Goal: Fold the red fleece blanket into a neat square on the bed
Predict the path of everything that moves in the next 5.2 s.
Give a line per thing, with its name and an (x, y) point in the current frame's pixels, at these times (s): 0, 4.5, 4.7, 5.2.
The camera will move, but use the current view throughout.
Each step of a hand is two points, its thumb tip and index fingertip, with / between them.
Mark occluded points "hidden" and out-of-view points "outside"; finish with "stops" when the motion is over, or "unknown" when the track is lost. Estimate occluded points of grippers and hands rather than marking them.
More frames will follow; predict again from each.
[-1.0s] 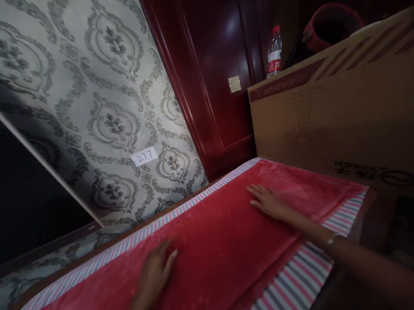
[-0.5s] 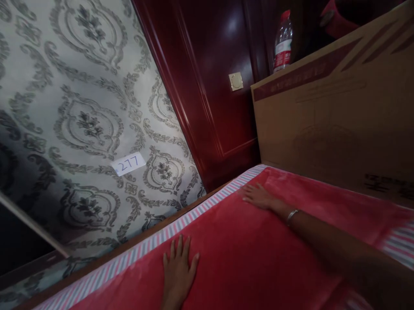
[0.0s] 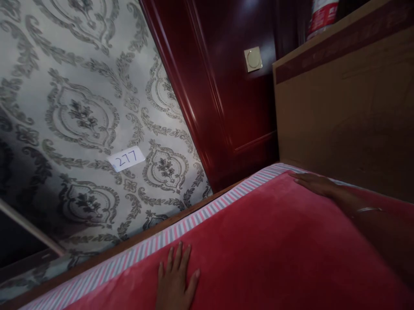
left hand: (192, 272)/(188, 248) outside outside outside

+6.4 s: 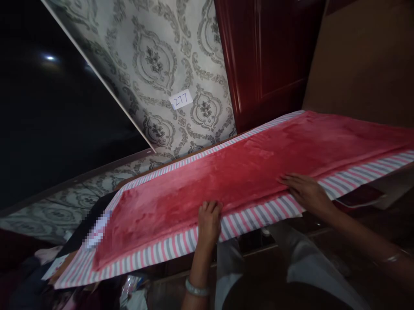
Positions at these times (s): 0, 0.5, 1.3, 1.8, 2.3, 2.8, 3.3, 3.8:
left hand: (216, 210)/(223, 204) (223, 206)/(232, 194) (246, 194)/(254, 187) (251, 198)/(256, 195) (255, 201)/(258, 201) (227, 185)/(221, 172) (222, 182)/(219, 171) (220, 182)/(217, 171)
right hand: (288, 186)/(275, 181) (306, 170)/(294, 162) (297, 180)/(278, 171) (300, 181)/(288, 178) (262, 181)/(255, 169) (263, 182)/(256, 170) (280, 158)/(278, 148) (297, 142)/(298, 132)

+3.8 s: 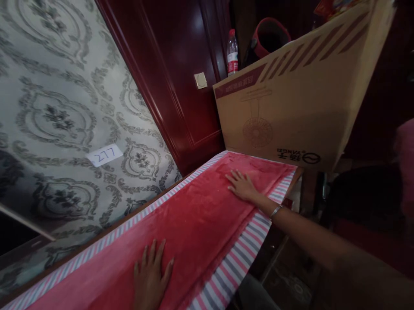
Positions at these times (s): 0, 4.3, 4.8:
right hand: (230, 186)/(228, 176) (186, 221)/(182, 211) (253, 178)/(254, 172)

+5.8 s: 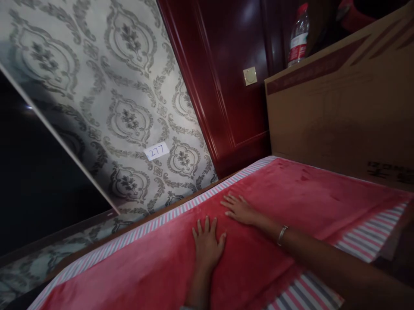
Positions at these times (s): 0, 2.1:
right hand: (226, 212)/(220, 203) (283, 167)/(284, 163)

